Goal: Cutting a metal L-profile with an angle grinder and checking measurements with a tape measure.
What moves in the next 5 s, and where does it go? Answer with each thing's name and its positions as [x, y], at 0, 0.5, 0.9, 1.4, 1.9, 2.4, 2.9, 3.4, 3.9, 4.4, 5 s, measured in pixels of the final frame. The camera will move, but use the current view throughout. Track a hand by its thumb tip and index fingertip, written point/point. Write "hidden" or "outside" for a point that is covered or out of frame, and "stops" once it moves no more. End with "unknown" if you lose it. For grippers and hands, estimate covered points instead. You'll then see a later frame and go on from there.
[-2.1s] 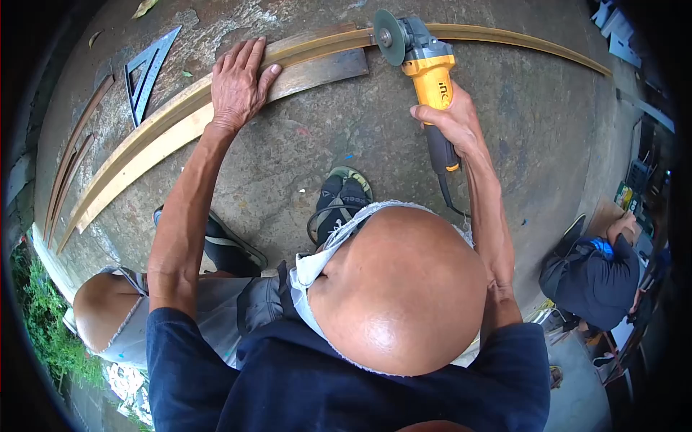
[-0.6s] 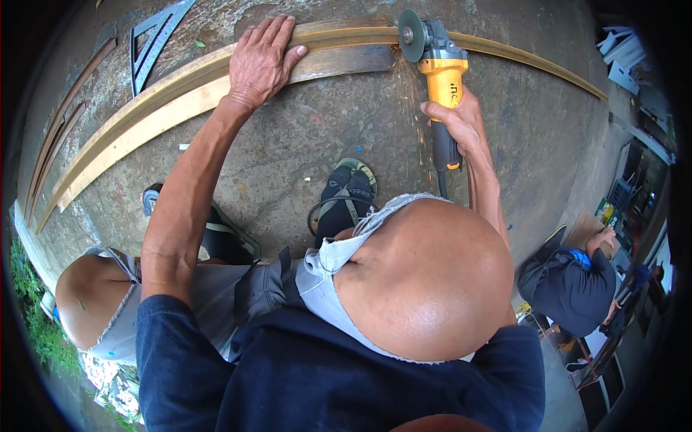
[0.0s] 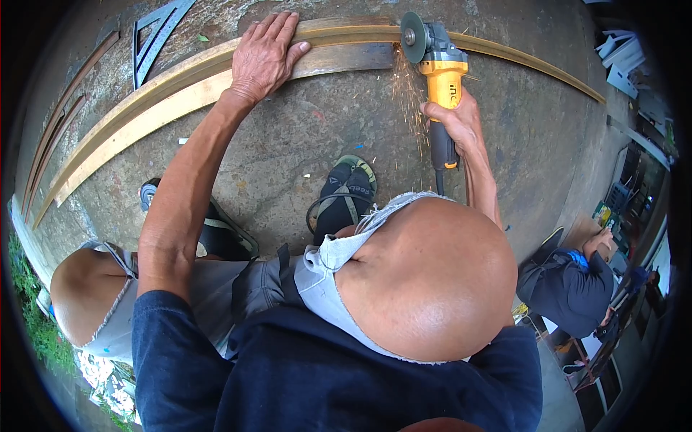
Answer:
yellow angle grinder: [443, 82] [443, 84] [442, 85] [441, 86] [441, 87] [441, 87] [441, 88] [494, 123] [497, 137] [484, 128] [468, 119]
long yellowish metal L-profile: [325, 36] [325, 35] [325, 36] [324, 36] [324, 36] [323, 36] [322, 36] [326, 34] [314, 18] [322, 18] [327, 32]
left hand: [307, 43]/[294, 12] [307, 44]/[292, 12] [306, 42]/[293, 11] [306, 43]/[294, 11] [306, 42]/[294, 10] [306, 41]/[294, 9] [304, 40]/[293, 7] [288, 47]/[289, 20] [279, 32]/[275, 18] [287, 35]/[282, 19] [296, 48]/[291, 28]
right hand: [425, 107]/[436, 93] [425, 110]/[436, 96] [423, 110]/[435, 97] [422, 112]/[435, 99] [422, 112]/[434, 100] [421, 114]/[432, 101] [422, 113]/[434, 99] [470, 133]/[479, 124] [476, 147]/[483, 138] [462, 144]/[469, 131] [445, 141]/[455, 126]

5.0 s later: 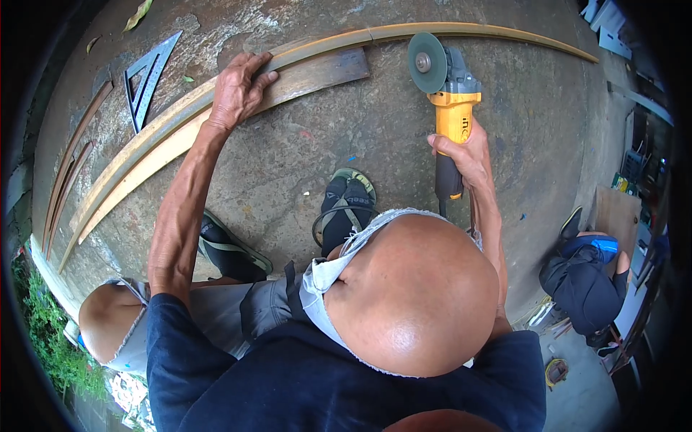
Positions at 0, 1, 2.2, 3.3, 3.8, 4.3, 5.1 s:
yellow angle grinder: [453, 112] [428, 95] [425, 89] [428, 87] stops
left hand: [274, 73]/[266, 54] [285, 77]/[283, 57] stops
right hand: [432, 139]/[442, 122] [411, 123]/[422, 106] [410, 118]/[420, 101] [411, 116]/[422, 98] stops

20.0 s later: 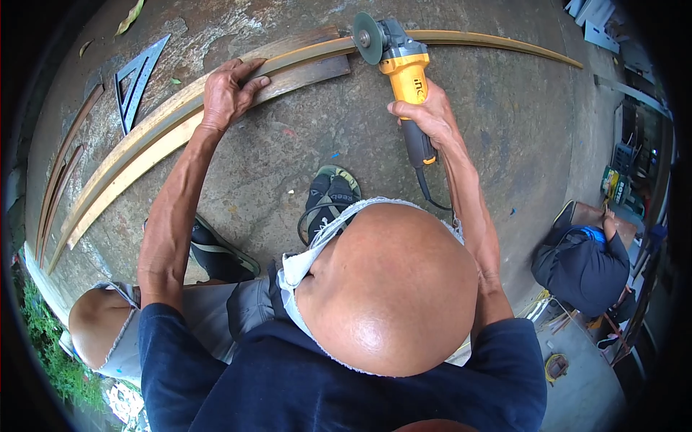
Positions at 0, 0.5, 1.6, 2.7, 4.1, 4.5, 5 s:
yellow angle grinder: [407, 77] [408, 80] [404, 77] [405, 77] [405, 77] [415, 77] [475, 107]
right hand: [391, 108]/[402, 92] [392, 110]/[402, 92] [388, 107]/[399, 92] [390, 108]/[400, 92] [390, 106]/[400, 89] [393, 105]/[405, 89] [452, 119]/[453, 112]

